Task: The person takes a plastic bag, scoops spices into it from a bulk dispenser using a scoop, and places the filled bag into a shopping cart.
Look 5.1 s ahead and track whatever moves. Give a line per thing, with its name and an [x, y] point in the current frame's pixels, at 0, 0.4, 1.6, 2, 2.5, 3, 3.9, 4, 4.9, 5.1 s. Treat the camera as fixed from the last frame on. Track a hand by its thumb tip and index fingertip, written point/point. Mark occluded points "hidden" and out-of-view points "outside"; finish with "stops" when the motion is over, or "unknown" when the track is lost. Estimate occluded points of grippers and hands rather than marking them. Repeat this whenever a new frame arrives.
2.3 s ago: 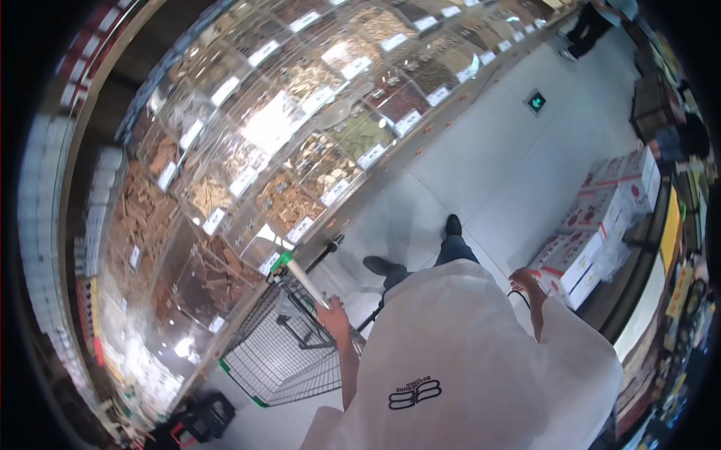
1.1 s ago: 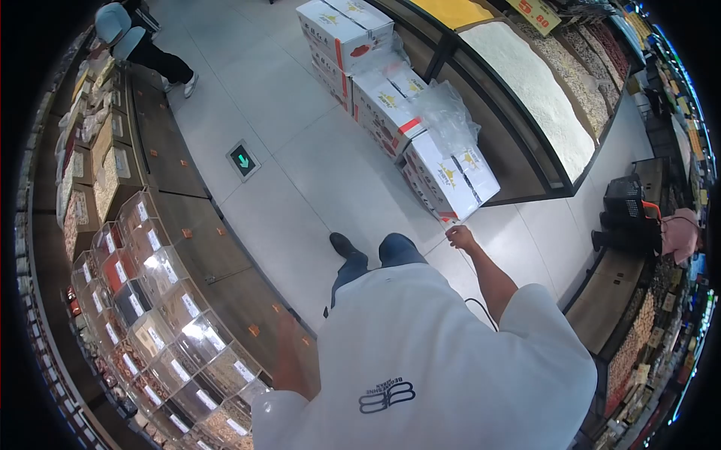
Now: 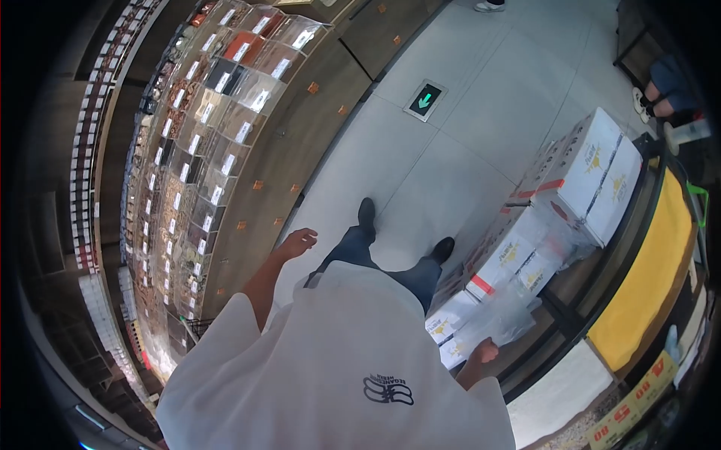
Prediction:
clear plastic bag: [501, 318] [479, 278] [208, 148] [189, 168] [197, 190] [183, 255] [179, 309] [180, 311] [161, 313] [161, 312]
left hand: [314, 241]/[316, 236] [317, 214]/[319, 207] [205, 155]/[212, 159] [173, 174]/[180, 180] [195, 202]/[200, 204] [184, 265]/[189, 265] [178, 304]/[183, 306] [179, 306]/[184, 307] [160, 317]/[163, 315] [159, 317]/[163, 315]
right hand: [489, 339]/[488, 343] [455, 244]/[462, 242] [223, 133]/[217, 129] [208, 157]/[206, 160] [204, 184]/[200, 186] [203, 225]/[206, 225] [179, 271]/[180, 271] [180, 270]/[181, 269] [174, 273]/[176, 268] [173, 261]/[175, 256]

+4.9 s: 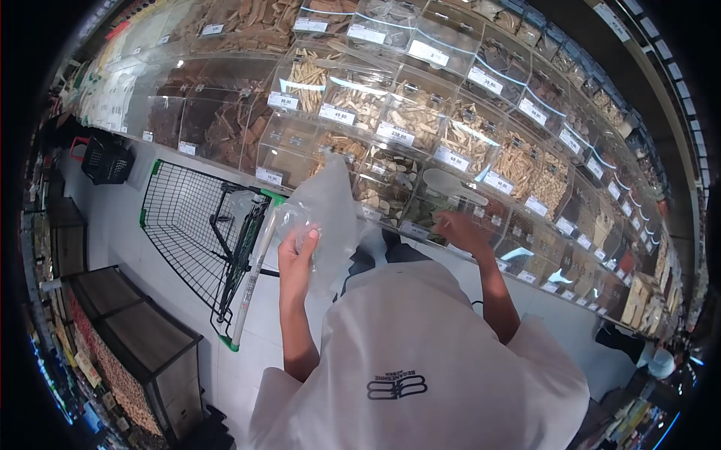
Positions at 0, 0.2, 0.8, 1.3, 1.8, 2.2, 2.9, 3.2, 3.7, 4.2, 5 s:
clear plastic bag: [321, 219] [327, 218] [368, 219] [375, 219] [363, 225] [348, 236] [332, 242] [327, 237] [283, 229] [235, 207] [230, 193]
clear plastic tongs: hidden hidden hidden hidden hidden hidden hidden hidden hidden [350, 80] [301, 67]
left hand: [314, 231]/[316, 225] [315, 229]/[314, 221] [343, 228]/[335, 220] [349, 228]/[339, 219] [342, 237]/[334, 230] [328, 247]/[322, 242] [316, 259]/[312, 253] [307, 256]/[304, 249] [249, 261]/[242, 246] [201, 235]/[201, 224] [199, 204]/[204, 195]
right hand: [438, 228]/[439, 218] [459, 221]/[461, 211] [527, 209]/[548, 201] [514, 209]/[529, 191] [485, 203]/[504, 184] [479, 198]/[487, 172] [460, 186]/[470, 162] [454, 182]/[458, 163] [379, 172]/[381, 151] [357, 101]/[362, 89] [312, 88]/[324, 86]

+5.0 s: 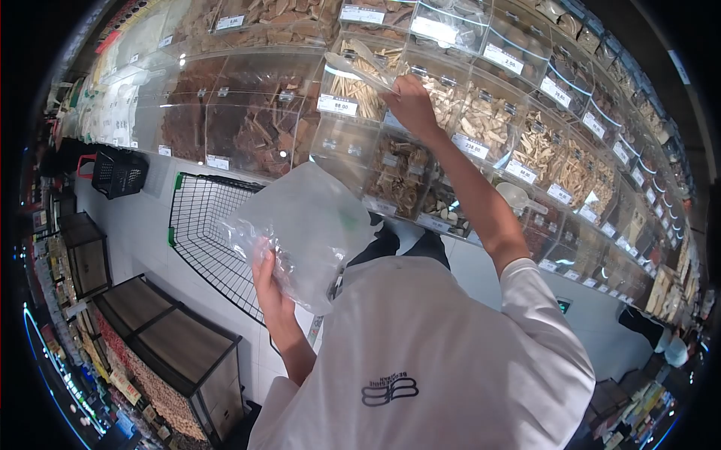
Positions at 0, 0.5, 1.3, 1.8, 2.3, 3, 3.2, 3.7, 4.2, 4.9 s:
clear plastic bag: [302, 233] [294, 242] [308, 225] [307, 234] [311, 232] [308, 238] [301, 239] [287, 249] [301, 247] [302, 246]
clear plastic tongs: [360, 67] [358, 43] [373, 45] [373, 45] [373, 45] [373, 45] [373, 45] [368, 40] [313, 91] [278, 70]
clear lid of pale sliced-root bin: [419, 115] [419, 115] [419, 115] [419, 115] [415, 111] [427, 86] [415, 104] stops
left hand: [268, 253]/[266, 235] [254, 275]/[250, 259] [271, 245]/[268, 228] [267, 256]/[263, 240] [271, 256]/[267, 239] [267, 262]/[263, 246] [262, 265]/[260, 249] [250, 282]/[246, 267] [313, 273]/[312, 256] [274, 294]/[267, 277]
right hand: [382, 96]/[398, 94] [386, 55]/[396, 49] [432, 160]/[437, 147] [425, 156]/[427, 141] [421, 153]/[420, 138] [444, 112]/[444, 94] [428, 141]/[427, 129] [399, 53]/[398, 40] [344, 99]/[350, 91] [354, 110]/[356, 96]

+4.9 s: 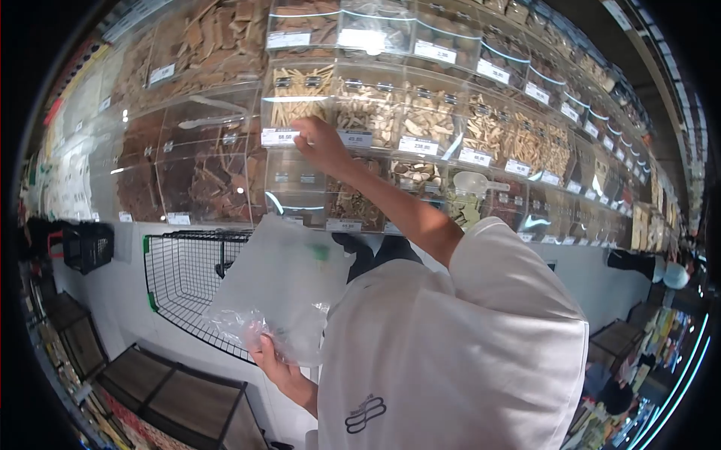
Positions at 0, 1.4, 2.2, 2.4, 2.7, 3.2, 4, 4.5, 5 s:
clear plastic bag: [279, 287] [398, 243] [353, 242] [315, 247] [281, 251] [282, 243] [288, 242] [298, 242] [277, 257]
left hand: [265, 340]/[255, 325] [375, 259]/[367, 245] [306, 267]/[308, 255] [267, 281]/[272, 266] [244, 269]/[252, 258] [241, 253]/[248, 242] [242, 254]/[250, 243] [257, 249]/[265, 238] [227, 277]/[235, 263]
right hand: [296, 140]/[295, 125] [497, 175]/[493, 171] [405, 169]/[394, 168] [368, 152]/[361, 150] [376, 153]/[369, 151] [337, 160]/[330, 158] [318, 155]/[314, 152] [344, 157]/[337, 156] [410, 191]/[401, 192]

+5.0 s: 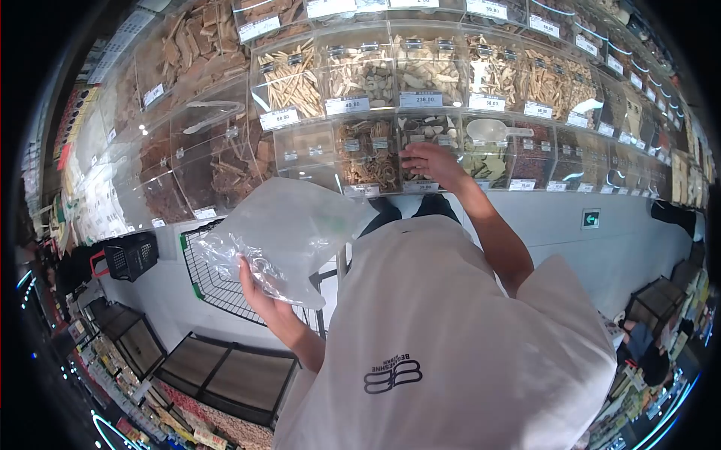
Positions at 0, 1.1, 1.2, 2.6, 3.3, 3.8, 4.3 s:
clear plastic bag: [284, 236] [402, 210] [424, 209] [467, 249] [499, 223] [501, 218] [463, 177]
translucent plastic scoop: [492, 130] [492, 130] [492, 130] [520, 199] [568, 139] [562, 103] [563, 142]
clear lid of red peppercorn bin: [527, 171] [527, 171] [527, 171] [527, 171] [562, 144] [548, 123] [552, 119]
left hand: [239, 263]/[246, 248] [380, 214]/[376, 201] [409, 212]/[405, 198] [461, 257]/[447, 245] [486, 237]/[464, 220] [484, 232]/[471, 213] [488, 218]/[483, 214]
right hand: [417, 148]/[408, 150] [560, 189]/[557, 186] [559, 190]/[555, 187] [534, 214]/[531, 208] [582, 161]/[585, 143] [569, 132]/[567, 120] [570, 175]/[567, 162]

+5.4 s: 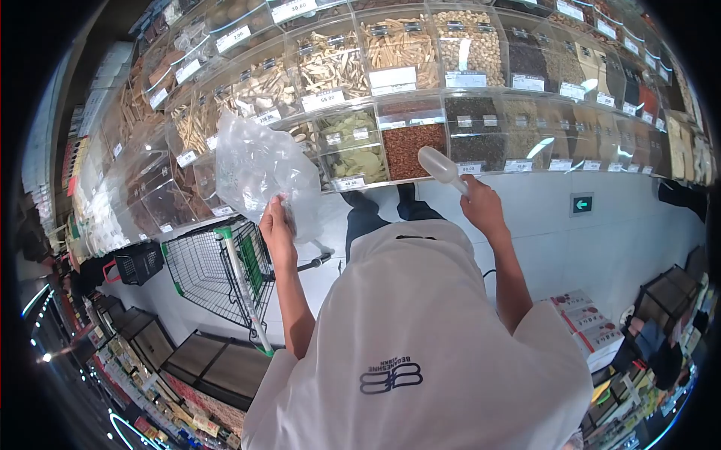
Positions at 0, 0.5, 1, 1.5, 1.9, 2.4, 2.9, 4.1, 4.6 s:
clear plastic bag: [265, 171] [318, 170] [308, 168] [308, 158] [313, 160] [326, 161] [350, 175] [336, 190] [336, 197]
translucent plastic scoop: [440, 168] [435, 164] [425, 158] [427, 158] [428, 159] [438, 155] [419, 180] hidden hidden
left hand: [273, 198]/[286, 198] [320, 164]/[313, 149] [305, 168]/[291, 145] [321, 160]/[312, 136] [335, 162]/[328, 140] [355, 158]/[352, 138] [338, 176]/[348, 151] [330, 194]/[338, 157] [295, 185]/[299, 156]
right hand: [466, 197]/[465, 179] [446, 189]/[450, 175] [427, 172]/[432, 157] [440, 186]/[444, 170] [448, 190]/[450, 172] [465, 187]/[464, 164] [481, 210]/[466, 175] [399, 195]/[382, 177] [379, 176]/[369, 173]

